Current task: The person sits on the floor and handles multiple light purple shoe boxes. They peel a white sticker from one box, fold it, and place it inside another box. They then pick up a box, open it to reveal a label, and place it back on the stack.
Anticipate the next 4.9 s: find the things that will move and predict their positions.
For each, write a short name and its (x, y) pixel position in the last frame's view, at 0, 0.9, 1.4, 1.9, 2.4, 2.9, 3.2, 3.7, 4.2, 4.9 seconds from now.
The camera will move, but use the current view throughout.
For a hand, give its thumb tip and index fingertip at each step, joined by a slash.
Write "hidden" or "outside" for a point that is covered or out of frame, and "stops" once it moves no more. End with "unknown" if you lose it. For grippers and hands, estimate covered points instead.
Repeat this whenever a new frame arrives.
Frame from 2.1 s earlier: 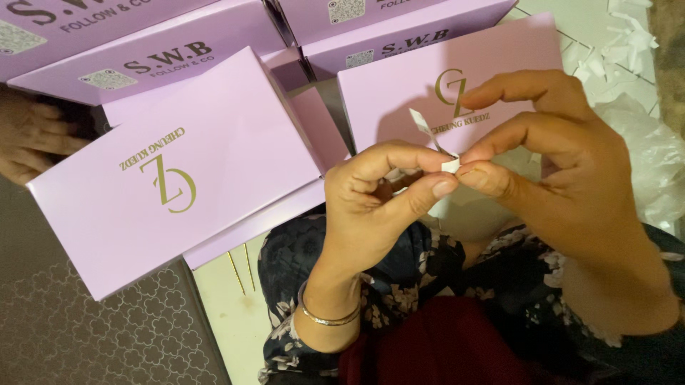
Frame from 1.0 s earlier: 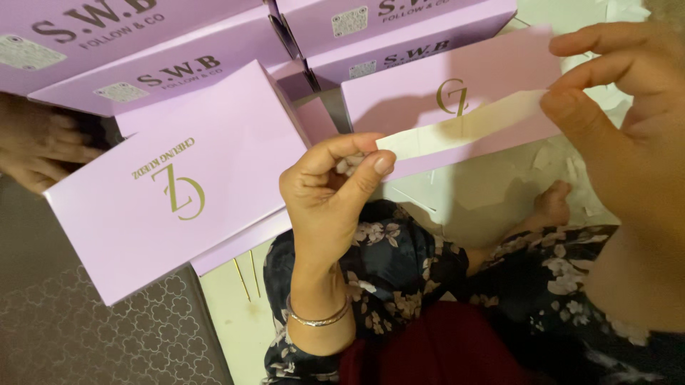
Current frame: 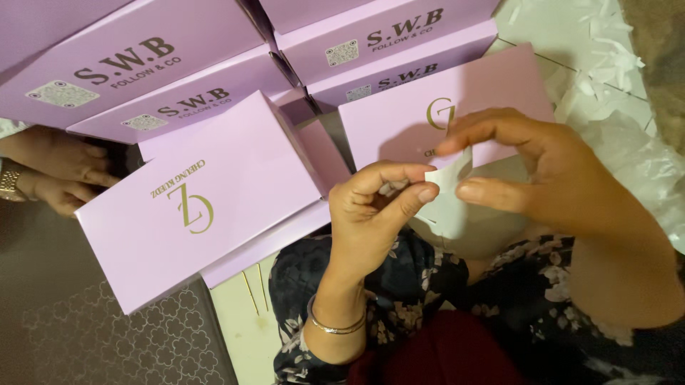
white printed size sticker: (449, 176) (462, 171) (458, 177) (454, 183) (456, 175) (450, 164) (458, 164) (456, 154) (489, 115) (545, 49)
white sticker backing strip: hidden hidden hidden hidden hidden hidden hidden (426, 156) (403, 92) (446, 325)
left hand: (426, 190)/(426, 172) (444, 180)/(432, 168) (433, 177)/(427, 169) (422, 175)/(420, 171) (439, 186)/(428, 169) (419, 182)/(403, 153) (427, 168)/(420, 161) (417, 154)/(413, 150) (376, 142)/(372, 137) (442, 156)/(437, 108)
right hand: (466, 189)/(451, 160) (455, 182)/(459, 167) (450, 188)/(451, 178) (446, 197)/(446, 184) (458, 190)/(459, 176) (466, 173)/(471, 162) (445, 177)/(452, 170) (438, 165)/(442, 158) (492, 109)/(478, 124) (586, 65)/(561, 71)

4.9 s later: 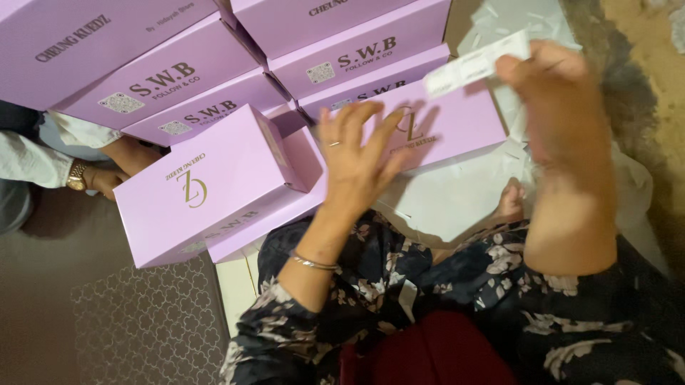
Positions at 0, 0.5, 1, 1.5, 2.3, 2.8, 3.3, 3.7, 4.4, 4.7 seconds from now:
white printed size sticker: (477, 64) (606, 7) outside outside outside outside hidden hidden (529, 105) (463, 135)
light purple shoe box: (412, 130) (413, 131) (446, 101) (402, 118) (503, 171) (454, 156) (503, 73) (486, 76) (440, 153) (435, 161)
left hand: (412, 157)/(397, 114) (412, 178)/(413, 116) (391, 209)/(393, 154) (359, 190)/(355, 142) (434, 235)/(356, 140) (549, 200)/(565, 114) (561, 174)/(517, 57) (394, 229)/(300, 114) (423, 217)/(415, 148) (433, 225)/(405, 165)
right hand: (509, 75)/(494, 81) (604, 55)/(619, 17) (599, 19)/outside (455, 154)/outside (536, 177)/outside (540, 216)/(604, 40) (584, 140)/(594, 53) (616, 84)/(623, 31) (563, 104)/(554, 104) (487, 127)/(491, 124)

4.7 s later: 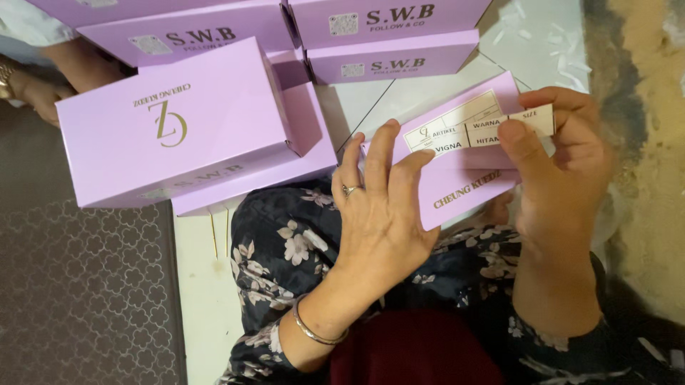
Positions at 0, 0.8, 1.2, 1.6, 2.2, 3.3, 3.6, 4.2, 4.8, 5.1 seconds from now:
white printed size sticker: (487, 132) (473, 141) (478, 138) (471, 141) (467, 141) (467, 140) (467, 140) (462, 141) stops
left hand: (429, 217)/(423, 150) (435, 218)/(423, 169) (428, 222)/(421, 171) (427, 222)/(420, 171) (429, 217)/(420, 169) (426, 225)/(438, 159) (422, 226)/(439, 158) (418, 229)/(436, 157) stops
right hand: (516, 128)/(517, 126) (482, 133)/(490, 140) (498, 140)/(499, 119) (484, 141)/(486, 134) (477, 138)/(484, 129) (476, 141)/(484, 128) (476, 140)/(483, 128) (469, 139)/(478, 128) (473, 133)/(488, 124) (466, 132)/(495, 132)

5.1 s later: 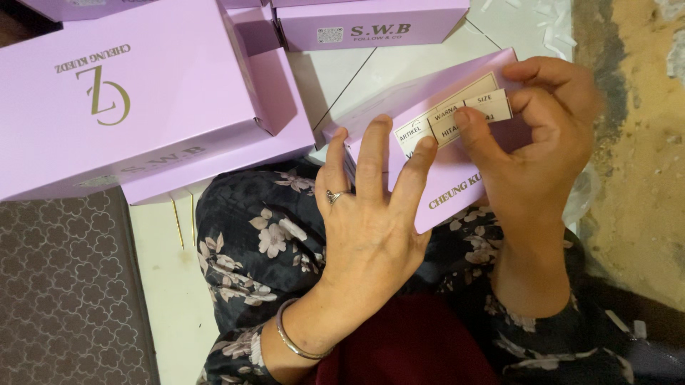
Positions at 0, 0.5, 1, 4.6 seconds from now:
left hand: (402, 214)/(429, 141) (407, 220)/(432, 149) (420, 218)/(411, 151) unknown
right hand: (457, 110)/(488, 110) (502, 94)/(518, 48) (482, 110)/(498, 72) (519, 75)/(536, 44)

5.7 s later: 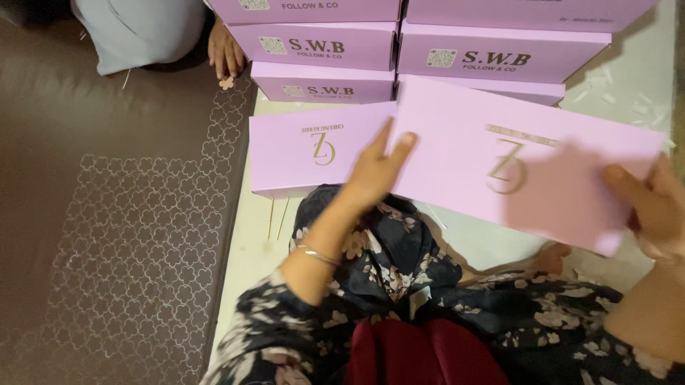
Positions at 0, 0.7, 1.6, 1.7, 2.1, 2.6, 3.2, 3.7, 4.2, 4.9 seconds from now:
light purple shoe box: (519, 166) (511, 187) (496, 187) (498, 187) (499, 187) (531, 189) (531, 189) (531, 189) (511, 180) (469, 164)
light purple shoe box: (319, 150) (319, 150) (319, 150) (319, 150) (319, 150) (319, 150) (319, 150) (319, 150) (328, 145) (294, 150)
left hand: (408, 140)/(388, 122) (423, 135)/(411, 123) (378, 69)/(377, 74) (380, 69)/(379, 74) (377, 65)/(378, 67) (393, 56)/(390, 62) (383, 104)/(371, 79) (269, 156)/(209, 130) (268, 157)/(257, 167) (241, 169)/(237, 191)
right hand: (598, 167)/(606, 151) (571, 186)/(607, 161) (536, 188)/(565, 164) (536, 187)/(563, 164) (527, 183)/(556, 155) (519, 170)/(550, 141) (527, 157)/(559, 126) (553, 185)/(610, 156) (545, 180)/(584, 176) (522, 175)/(553, 169)

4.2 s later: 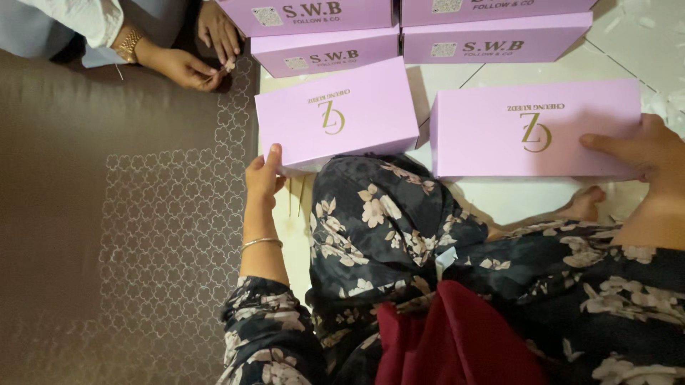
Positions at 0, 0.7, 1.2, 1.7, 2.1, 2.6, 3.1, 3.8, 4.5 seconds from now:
light purple shoe box: (535, 129) (487, 118) (481, 119) (483, 110) stops
light purple shoe box: (336, 115) (304, 126) (299, 137) stops
left hand: (279, 137)/(270, 149) (254, 152)/(254, 175) (255, 170)/(237, 165) (439, 179)/(443, 118) (429, 170)/(445, 121) (426, 169)/(442, 118) (424, 171)/(440, 119) (425, 171)/(441, 119) (430, 172)/(444, 119)
right hand: (575, 127)/(620, 116) (548, 124)/(583, 113) (541, 122)/(563, 111) (600, 134)/(634, 116) (640, 173)/(642, 166) (644, 133)/(652, 120) (625, 157)/(631, 157) (605, 149)/(624, 140) (584, 152)/(622, 137)

